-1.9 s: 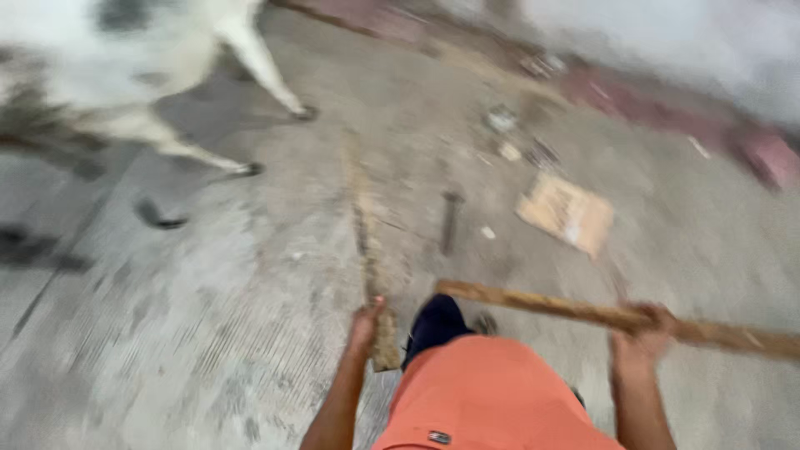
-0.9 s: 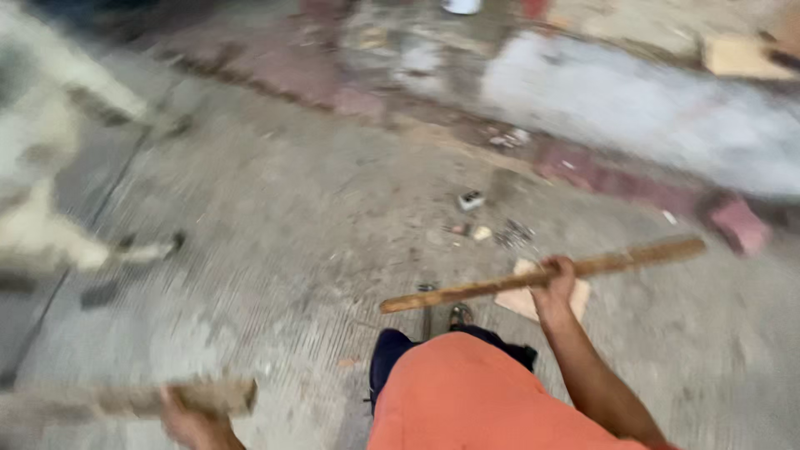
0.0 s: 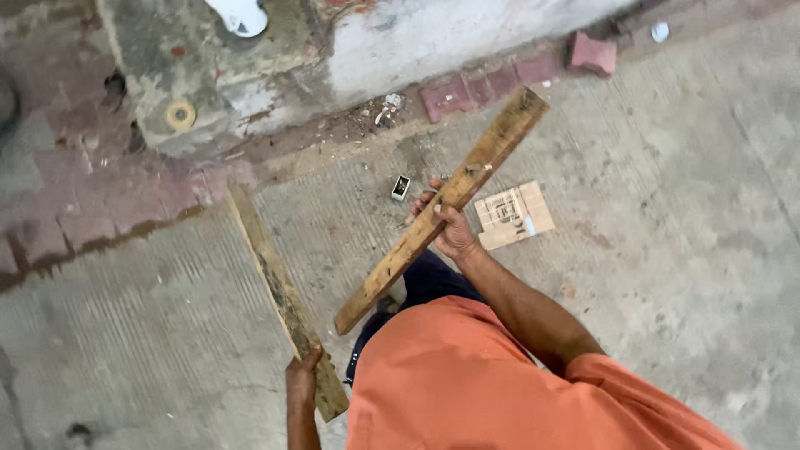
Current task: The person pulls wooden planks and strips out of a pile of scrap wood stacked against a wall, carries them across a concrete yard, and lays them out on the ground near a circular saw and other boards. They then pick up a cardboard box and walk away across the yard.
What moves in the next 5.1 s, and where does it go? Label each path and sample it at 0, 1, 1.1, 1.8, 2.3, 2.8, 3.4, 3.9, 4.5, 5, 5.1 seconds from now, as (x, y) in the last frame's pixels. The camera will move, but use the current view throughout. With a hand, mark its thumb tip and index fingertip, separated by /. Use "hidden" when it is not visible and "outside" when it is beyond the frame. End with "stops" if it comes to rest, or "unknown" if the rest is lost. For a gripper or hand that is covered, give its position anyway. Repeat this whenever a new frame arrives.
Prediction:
pale wooden batten: (285, 300) (302, 72) (298, 65) (253, 23) outside outside outside stops
brown wooden batten: (444, 209) (315, 107) (310, 97) (269, 32) outside outside outside stops
left hand: (320, 339)/(325, 344) (280, 175)/(269, 158) (277, 172)/(266, 156) (266, 112)/(252, 99) (304, 22)/(283, 8) (335, 29)/(328, 25) (313, 31)/(313, 29) outside outside outside outside
right hand: (433, 208)/(429, 178) (315, 60)/(302, 72) (309, 48)/(297, 62) outside/(254, 0) outside outside outside outside outside outside outside

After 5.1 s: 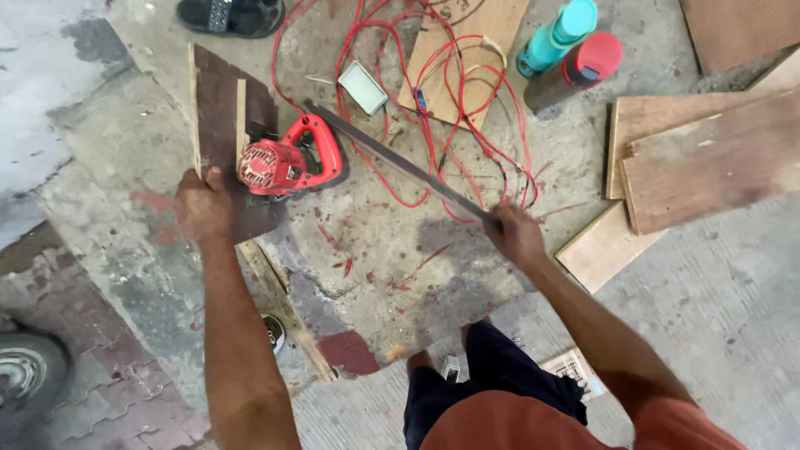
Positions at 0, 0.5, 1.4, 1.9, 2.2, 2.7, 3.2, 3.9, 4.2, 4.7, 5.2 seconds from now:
red circular saw mounted on a dark board: (265, 156) (268, 152) (269, 154) (272, 146) (273, 146) (275, 141) (276, 136) (287, 138) (282, 143) (305, 160) (428, 151)
short plywood strip: (402, 166) (426, 293) (408, 272) stops
red power cord: (431, 112) (431, 112) (452, 109) (442, 134) (435, 144) (426, 156) (354, 59) (359, 47) stops
left hand: (215, 165)/(198, 176) (221, 164)/(205, 175) (222, 134)/(214, 156) (223, 147)/(212, 162) (223, 147)/(211, 157) (217, 139)/(209, 151) (229, 138)/(219, 149) (238, 133)/(233, 148) (243, 144)/(227, 152) (269, 146)/(246, 151) (390, 159)/(377, 157)
right hand: (490, 226)/(498, 220) (516, 331)/(519, 313) (473, 116)/(489, 83) (643, 72)/(658, 29) unknown

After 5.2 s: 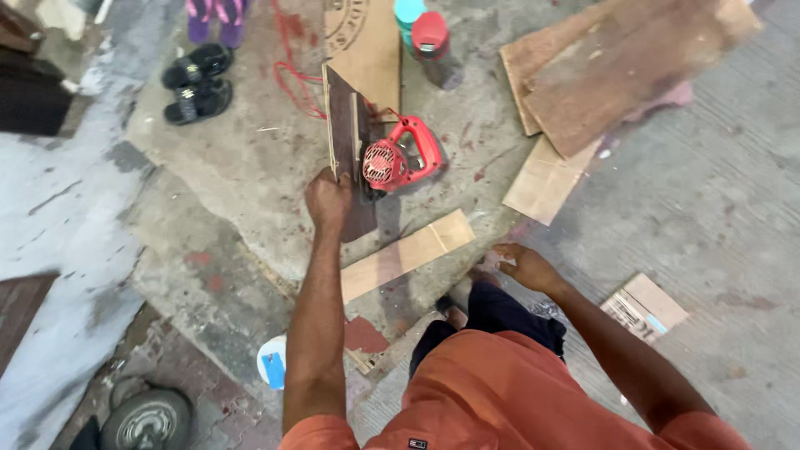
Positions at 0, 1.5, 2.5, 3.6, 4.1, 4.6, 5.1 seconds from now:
red circular saw mounted on a dark board: (379, 156) (365, 186) (354, 230) (345, 233) stops
left hand: (343, 175)/(334, 177) (331, 194)/(318, 203) (340, 233)/(323, 212) (492, 240)/(492, 216) (523, 235)/(513, 209) (587, 228)/(569, 214) (539, 218)/(532, 225)
right hand: (501, 267)/(498, 247) (540, 392)/(550, 382) (564, 412)/(574, 402) (616, 389)/(622, 379) (711, 289)/(713, 274) (774, 185)/(762, 175) (674, 71)/(660, 77)

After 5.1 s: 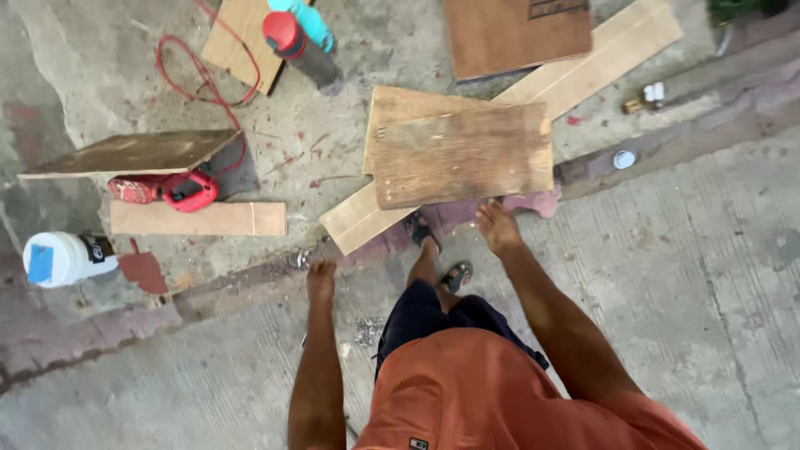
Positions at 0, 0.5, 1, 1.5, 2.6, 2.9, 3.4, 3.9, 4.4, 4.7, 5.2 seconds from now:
weathered plywood board: (462, 155) (462, 161) (472, 154) (498, 85) outside outside outside outside outside outside outside
light brown plywood board: (400, 106) (411, 108) (417, 99) (400, 79) outside stops
long plywood strip: (581, 69) (534, 95) (550, 85) (494, 158) (503, 152) (532, 123) (579, 57) (593, 53) stops
left hand: (340, 250)/(336, 252) (349, 222)/(339, 224) (350, 223)/(340, 228) (349, 247)/(358, 266) (343, 265)/(351, 276) (350, 226)/(356, 234) (409, 142)/(392, 143) (436, 255)/(421, 251) (429, 245)/(415, 243) (429, 267)/(415, 266) (431, 253)/(419, 251)
right hand: (493, 190)/(486, 188) (488, 171)/(483, 168) (505, 160)/(506, 155) (541, 87)/(530, 79) (540, 133)/(538, 131) (566, 108)/(564, 106) (593, 69)/(582, 66) (505, 109)/(499, 108) (469, 38)/(468, 37) (459, 16)/(454, 24) (509, 21)/(502, 25)

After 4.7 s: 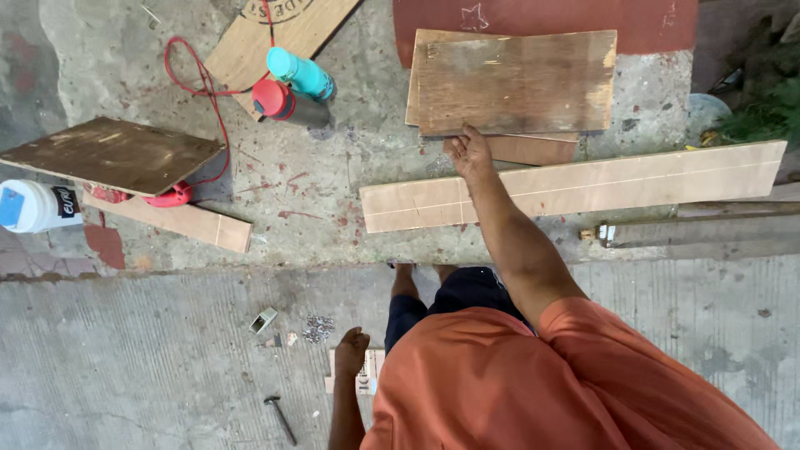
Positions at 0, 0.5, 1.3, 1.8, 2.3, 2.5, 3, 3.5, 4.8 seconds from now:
weathered plywood board: (515, 84) (537, 97) (484, 199) (392, 211) (388, 207) (386, 211) (368, 260) (321, 239) (302, 225)
left hand: (372, 324)/(362, 316) (377, 313)/(368, 304) (382, 265)/(388, 270) (393, 268)/(369, 248) (401, 275)/(363, 256) (392, 274)/(363, 255) (354, 300)/(355, 284) (322, 293)/(324, 285) (323, 346)/(313, 331)
right hand: (463, 108)/(459, 111) (508, 127)/(504, 123) (526, 250)/(518, 229) (453, 236)/(444, 218) (437, 213)/(432, 211) (434, 216)/(432, 211) (410, 255)/(417, 244) (360, 248)/(363, 240) (423, 278)/(427, 263)

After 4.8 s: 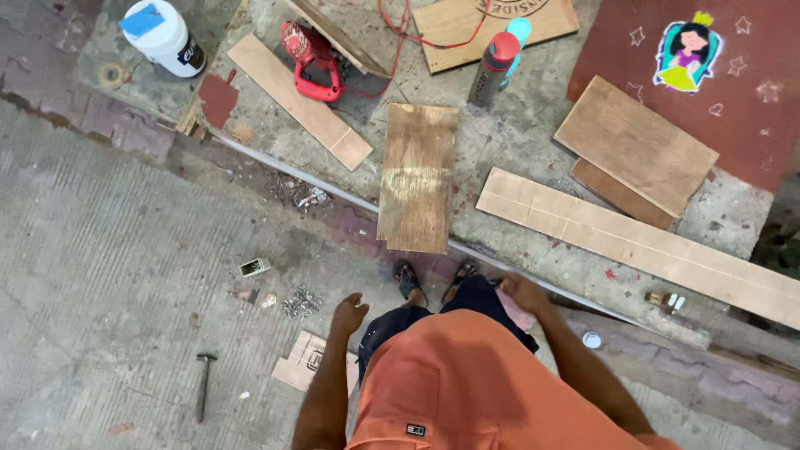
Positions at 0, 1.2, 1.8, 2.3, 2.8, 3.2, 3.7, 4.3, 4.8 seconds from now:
weathered plywood board: (418, 177) (440, 167) (406, 188) (411, 186) (431, 175) stops
dark bottle with red cap: (494, 69) (494, 69) (494, 67) (516, 102) (549, 139) (550, 145) (540, 140) (631, 189) (730, 186)
turquoise bottle: (516, 44) (516, 44) (516, 44) (516, 44) (520, 48) (533, 55) (492, 136) (514, 170) (668, 168)
left hand: (375, 295)/(365, 280) (419, 243)/(409, 234) (384, 244)/(377, 243) (390, 249)/(391, 248) (513, 85)/(523, 41) (528, 64)/(539, 41) (477, 145)/(479, 115) (500, 177)/(503, 145) (642, 177)/(677, 146)
right hand: (494, 278)/(496, 269) (460, 266)/(457, 237) (495, 99)/(503, 54) (522, 131)/(530, 107) (539, 153)/(558, 134) (535, 161)/(550, 140) (526, 153)/(536, 131) (610, 203)/(635, 187) (692, 188)/(741, 167)

